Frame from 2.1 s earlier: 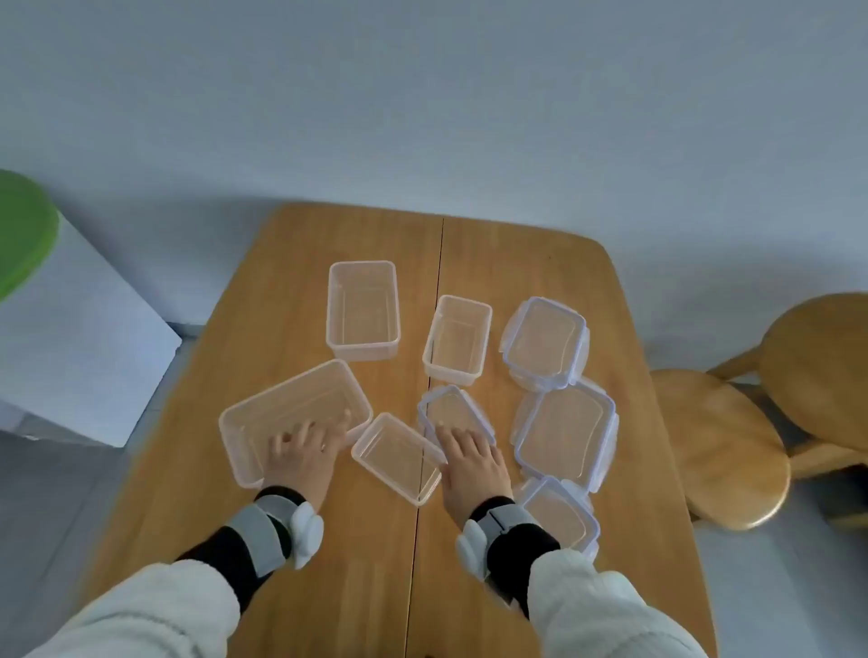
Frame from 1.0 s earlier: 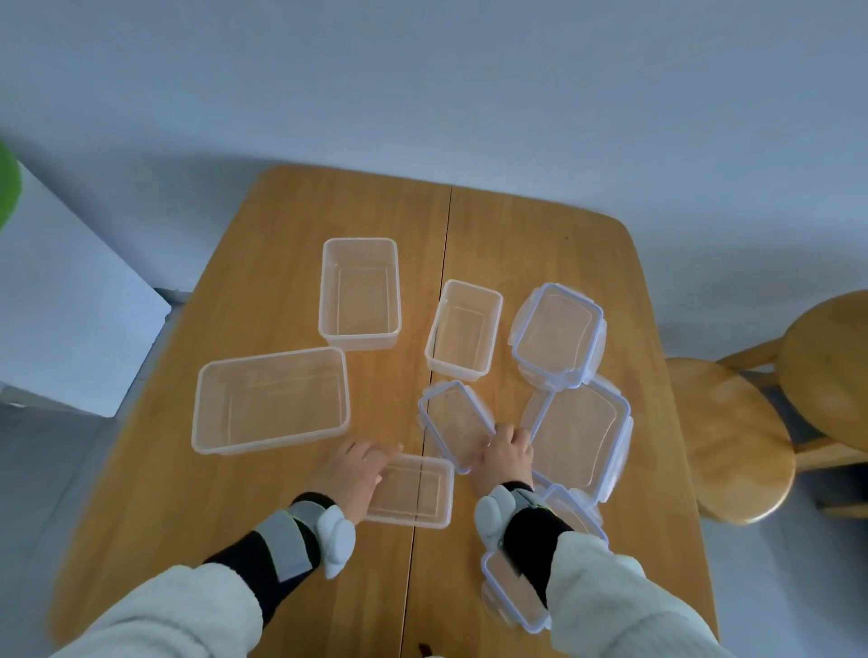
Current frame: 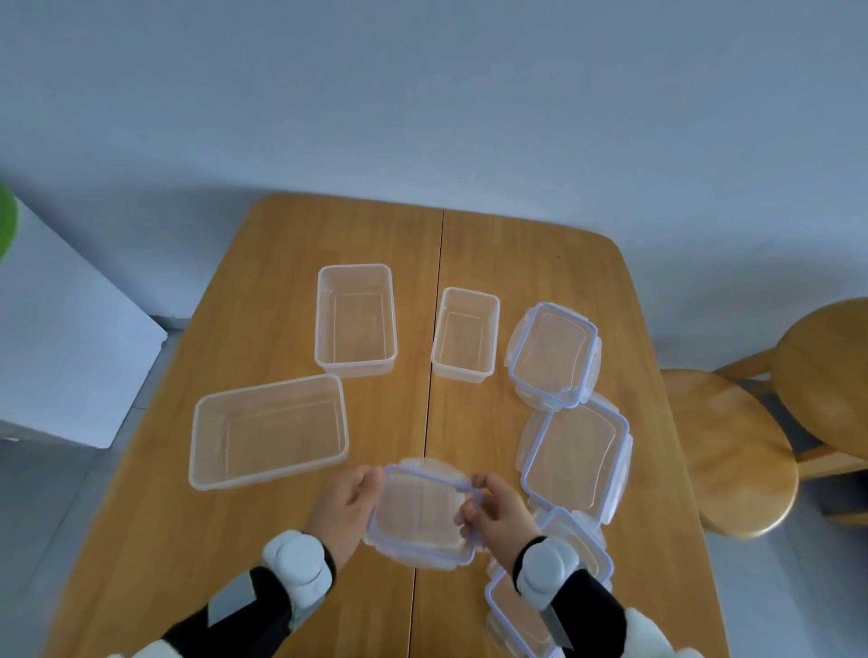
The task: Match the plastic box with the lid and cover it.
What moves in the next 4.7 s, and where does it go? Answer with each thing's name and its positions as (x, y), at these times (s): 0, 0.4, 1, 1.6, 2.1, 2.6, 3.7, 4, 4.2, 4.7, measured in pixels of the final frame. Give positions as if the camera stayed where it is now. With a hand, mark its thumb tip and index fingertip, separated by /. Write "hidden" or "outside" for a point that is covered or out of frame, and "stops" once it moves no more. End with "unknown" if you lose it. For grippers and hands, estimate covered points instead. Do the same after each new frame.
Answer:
smallest clear plastic box: (414, 516) (414, 516) (419, 512) (421, 509) (427, 508) (426, 507) (424, 509) (423, 537) (416, 545) (415, 547)
smallest blue-rimmed lid: (422, 513) (411, 512) (419, 505) (420, 505) (428, 505) (429, 503) (429, 504) (429, 533) (423, 542) (421, 551)
small clear plastic box: (465, 334) (465, 334) (465, 334) (465, 334) (465, 334) (465, 334) (478, 366) (457, 447) (451, 472) (451, 472)
left hand: (381, 473)/(381, 496) (372, 496)/(364, 499) (383, 490)/(370, 496) (385, 490)/(368, 499) (418, 549)/(417, 453) (416, 541)/(422, 451) (382, 487)/(395, 458) (381, 512)/(401, 485) (373, 524)/(386, 494) (365, 546)/(360, 542)
right hand: (472, 508)/(465, 494) (451, 495)/(459, 483) (458, 495)/(470, 492) (461, 492)/(476, 505) (439, 554)/(444, 456) (432, 542)/(443, 464) (509, 396)/(503, 386) (497, 418)/(478, 418) (483, 427)/(472, 419) (469, 539)/(476, 545)

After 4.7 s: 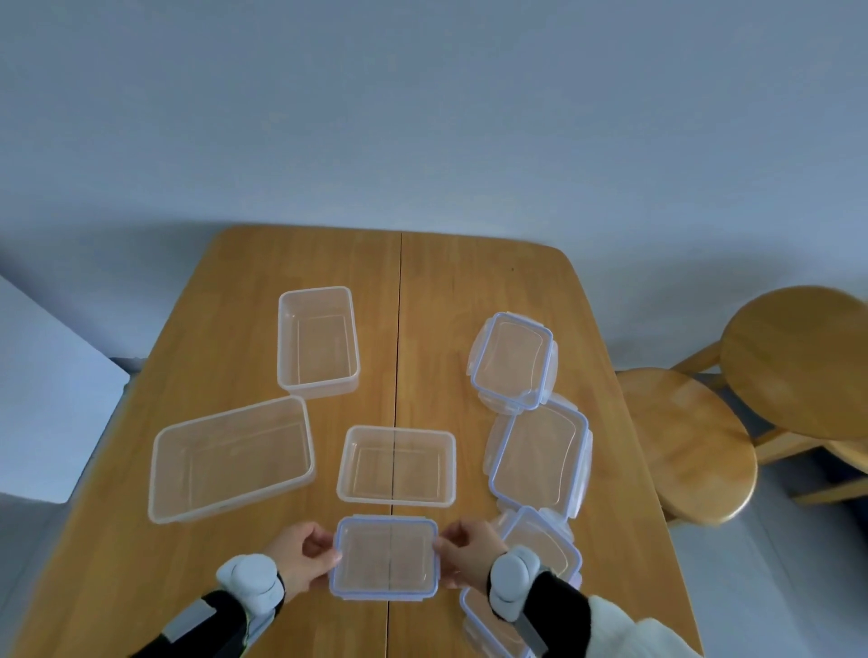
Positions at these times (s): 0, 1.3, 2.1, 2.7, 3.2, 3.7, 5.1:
smallest clear plastic box: (385, 559) (405, 468) (405, 470) hidden hidden hidden hidden
smallest blue-rimmed lid: (385, 556) (406, 460) (415, 475) stops
small clear plastic box: (396, 467) (396, 467) (396, 467) (396, 467) (396, 467) (396, 467) (422, 500)
small blue-rimmed lid: (526, 577) (526, 577) (519, 600) (431, 461) (403, 467) (417, 498) (422, 494)
left hand: (335, 564)/(329, 561) (359, 457)/(365, 458) (461, 575)/(470, 581) (377, 454)/(369, 455) (346, 448)/(341, 457) (369, 505)/(358, 486) (396, 549)/(401, 446)
right hand: (437, 544)/(444, 549) (443, 468)/(444, 463) (531, 529)/(562, 536) (483, 473)/(496, 475) (455, 483)/(469, 482) (474, 506)/(479, 498) (449, 553)/(442, 441)

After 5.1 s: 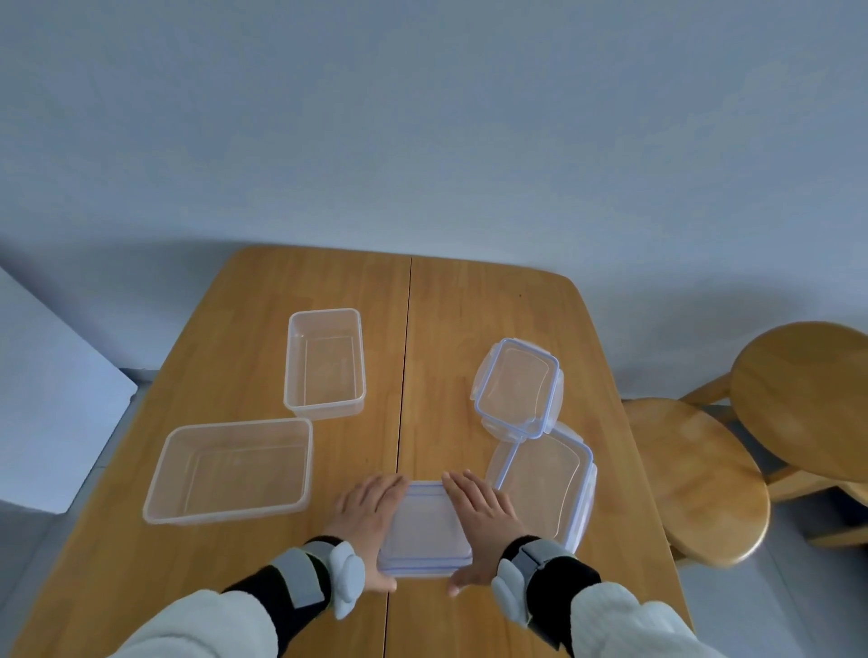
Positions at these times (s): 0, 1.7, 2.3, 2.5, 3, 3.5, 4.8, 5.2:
smallest blue-rimmed lid: (418, 507) (418, 507) (418, 507) (418, 507) (383, 523) (397, 465) (395, 489) (395, 489)
small clear plastic box: (425, 532) (375, 587) (375, 587) (375, 587) (386, 522) (398, 470) (391, 506) (391, 506)
small blue-rimmed lid: (425, 525) (375, 582) (375, 582) (375, 582) (385, 519) (396, 465) (393, 511) (393, 511)
wide clear plastic box: (231, 471) (292, 469) (386, 475) stops
left hand: (396, 581)/(405, 473) (230, 495)/(229, 469) (320, 488)/(308, 474) (309, 553)/(307, 551) (316, 503)/(309, 506) (334, 468)/(330, 461) (336, 464)/(338, 433) (334, 466)/(340, 431)
right hand: (450, 588)/(447, 470) (429, 497)/(430, 470) (462, 483)/(473, 470) (450, 544)/(453, 550) (446, 516)/(459, 513) (447, 461)/(453, 462) unknown

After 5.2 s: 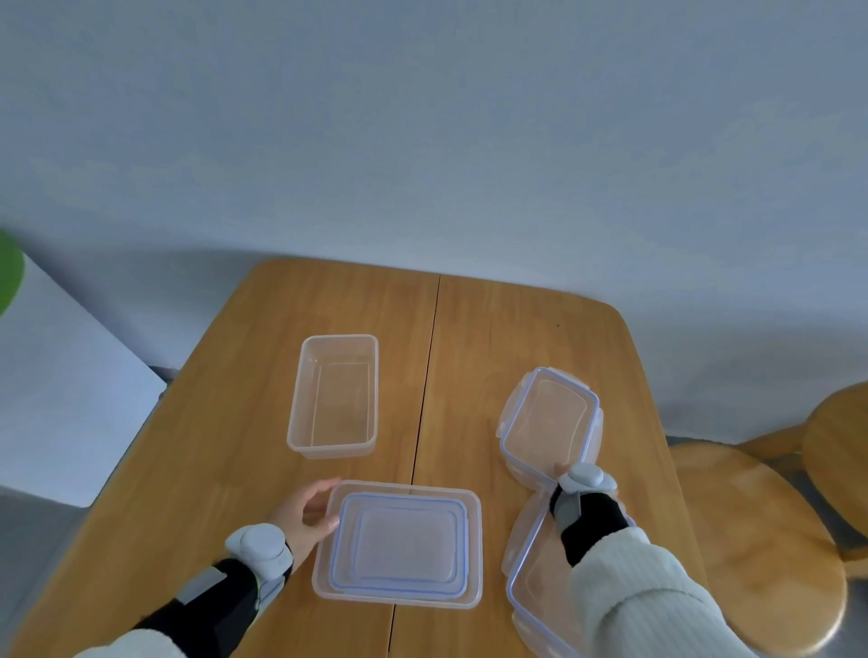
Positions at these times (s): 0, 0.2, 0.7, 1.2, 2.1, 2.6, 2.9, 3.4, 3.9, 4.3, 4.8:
wide clear plastic box: (397, 544) (397, 544) (397, 544) (397, 544) (397, 544) (385, 635) (386, 630) (386, 631) (383, 643) (385, 633) (385, 633)
large blue-rimmed lid: (548, 423) (546, 419) (541, 406) (402, 595) (386, 610) (390, 619) (390, 616) (389, 614) (386, 628) stops
left hand: (335, 521)/(344, 483) (336, 521)/(345, 484) (331, 536)/(344, 494) (312, 517)/(330, 521) (324, 585)/(303, 584) (333, 598)/(310, 590) (331, 597)/(307, 582) (328, 591)/(317, 576) outside/(359, 534) outside/(396, 551) outside/(390, 541)

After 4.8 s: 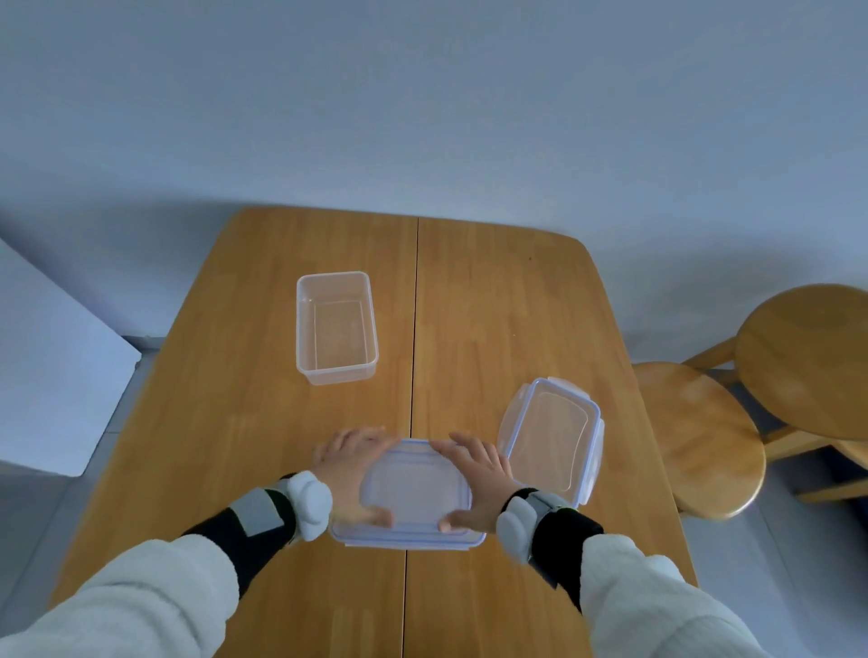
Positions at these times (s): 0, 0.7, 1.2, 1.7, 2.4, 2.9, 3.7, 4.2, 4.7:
wide clear plastic box: (408, 497) (398, 525) (400, 509) stops
large blue-rimmed lid: (408, 491) (398, 521) (400, 507) stops
deep clear plastic box: (336, 327) (336, 327) (336, 327) (371, 354) (399, 387) (405, 395) stops
large blue-rimmed lid: (553, 442) (553, 442) (553, 442) (553, 442) (553, 442) (535, 423) (501, 388) (404, 378) (404, 392)
left hand: (399, 531)/(402, 435) (347, 475)/(350, 471) (298, 353)/(286, 342) (396, 402)/(383, 410) (337, 405)/(339, 393) (323, 375)/(324, 372) (358, 338)/(366, 349) (338, 355)/(344, 351) (349, 376)/(329, 371)
right hand: (436, 525)/(435, 438) (465, 468)/(457, 470) (456, 409)/(446, 407) (432, 397)/(435, 395) (481, 385)/(461, 390) unknown

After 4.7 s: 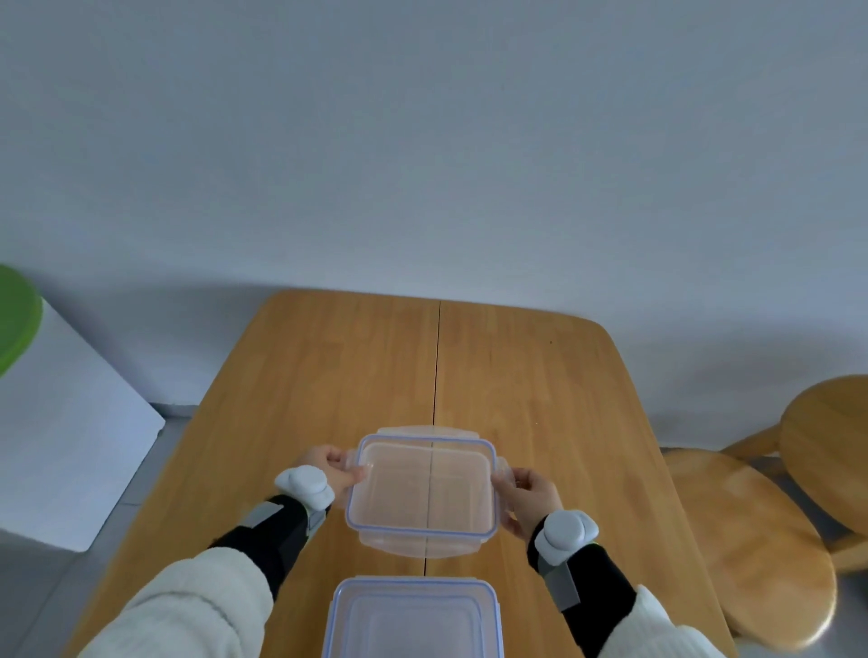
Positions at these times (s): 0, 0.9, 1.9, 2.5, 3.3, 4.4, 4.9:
left hand: (366, 471)/(346, 464) (367, 480)/(351, 473) (368, 478)/(354, 479) (362, 493)/(352, 488) (361, 491)/(355, 494) (383, 550)/(418, 456) (362, 472)/(348, 468)
right hand: (494, 478)/(499, 482) (482, 492)/(493, 503) (489, 484)/(502, 501) (485, 492)/(501, 504) (486, 494)/(494, 507) (460, 560)/(441, 454) (488, 467)/(503, 460)

